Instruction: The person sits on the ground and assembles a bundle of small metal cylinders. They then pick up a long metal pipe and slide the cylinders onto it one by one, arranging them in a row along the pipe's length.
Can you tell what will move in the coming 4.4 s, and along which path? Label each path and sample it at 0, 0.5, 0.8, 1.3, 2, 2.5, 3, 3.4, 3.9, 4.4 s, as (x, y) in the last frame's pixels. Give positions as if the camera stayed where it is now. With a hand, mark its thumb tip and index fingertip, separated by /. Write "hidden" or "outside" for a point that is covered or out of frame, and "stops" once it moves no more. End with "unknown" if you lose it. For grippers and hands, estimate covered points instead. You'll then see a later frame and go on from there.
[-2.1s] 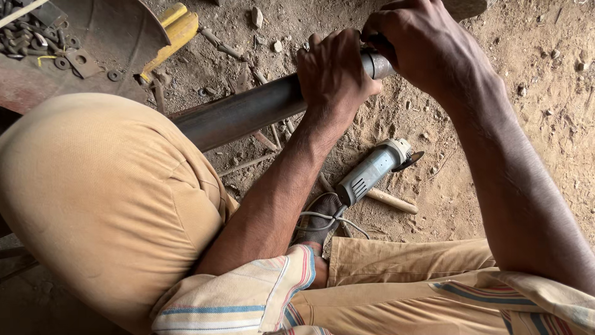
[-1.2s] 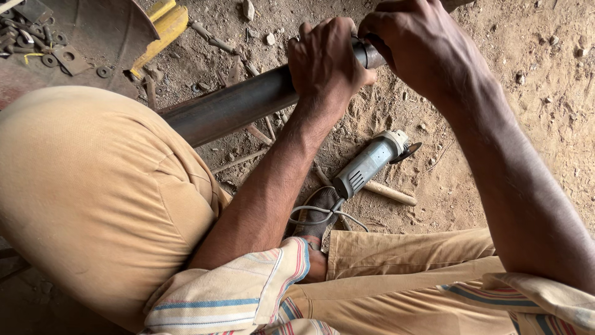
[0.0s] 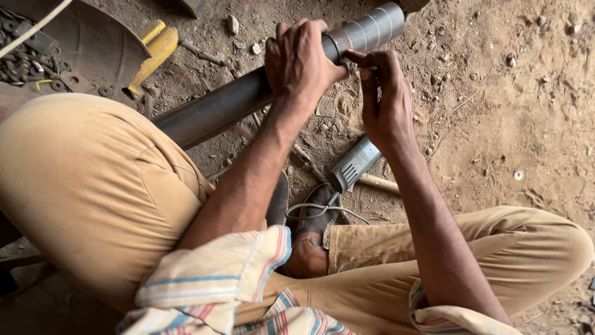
long dark metal pipe: (216, 108) (268, 83) (271, 81) (271, 82) (272, 81) (269, 83) (265, 87) stops
short metal sleeve ring: (338, 44) (341, 49) (340, 52) (342, 48) (343, 52) (337, 54) (331, 56) stops
small white chalk piece: hidden hidden (354, 67) (343, 57) (342, 67) (332, 74) (323, 80) (319, 76) (319, 74) (327, 72)
left hand: (340, 67)/(319, 26) (341, 45)/(312, 22) (341, 46)/(314, 27) (343, 46)/(314, 36) (342, 46)/(317, 36) (337, 45)/(312, 42) (331, 47)/(308, 38) stops
right hand: (369, 65)/(371, 68) (363, 72)/(364, 72) (358, 70)/(360, 65) (349, 67)/(349, 63) (344, 78)/(343, 73) (342, 93)/(347, 84) (330, 87)/(326, 83) (326, 81)/(320, 79) (326, 81)/(319, 80) (333, 80)/(326, 80)

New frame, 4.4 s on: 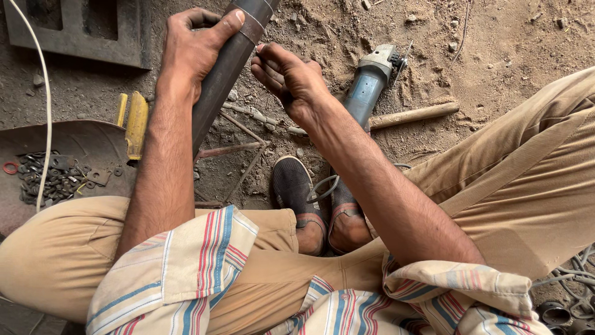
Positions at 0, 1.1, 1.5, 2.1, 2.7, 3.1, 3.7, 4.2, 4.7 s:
long dark metal pipe: (209, 100) (172, 148) (181, 141) (188, 143) (188, 144) (189, 145) (188, 143) (195, 138) (199, 131)
short metal sleeve ring: (249, 25) (247, 14) (253, 9) (254, 8) (254, 8) (254, 7) (255, 7) (258, 4) (258, 2)
small white chalk piece: (258, 45) (374, 87) (382, 82) (357, 80) (356, 83) (342, 93) (349, 87) (316, 55) hidden
left hand: (238, 20)/(219, 23) (240, 73)/(219, 54) (243, 63)/(211, 39) (269, 31)/(226, 8) (269, 24)/(223, 1) (269, 23)/(224, 2) (272, 27)/(225, 2) (275, 19)/outside (278, 21)/(226, 0)
right hand: (267, 48)/(263, 53) (391, 86)/(386, 78) (395, 84)/(390, 74) (366, 83)/(363, 72) (365, 84)/(362, 72) (350, 99)/(350, 84) (357, 95)/(357, 80) (329, 68)/(327, 48) outside

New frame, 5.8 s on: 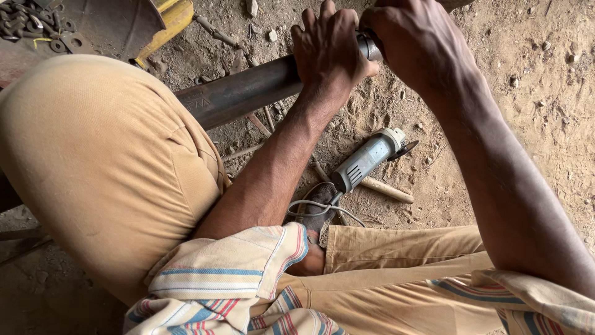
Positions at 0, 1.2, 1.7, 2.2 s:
long dark metal pipe: (232, 96) (217, 88) (220, 88) (227, 92)
small white chalk piece: hidden (437, 175) (435, 174) (429, 165)
left hand: (372, 67)/(347, 25) (329, 80)/(306, 48) (322, 69)/(328, 14) (368, 60)/(357, 20)
right hand: (379, 21)/(377, 26) (442, 182)/(446, 173) (441, 180)/(445, 172) (433, 174)/(437, 166)

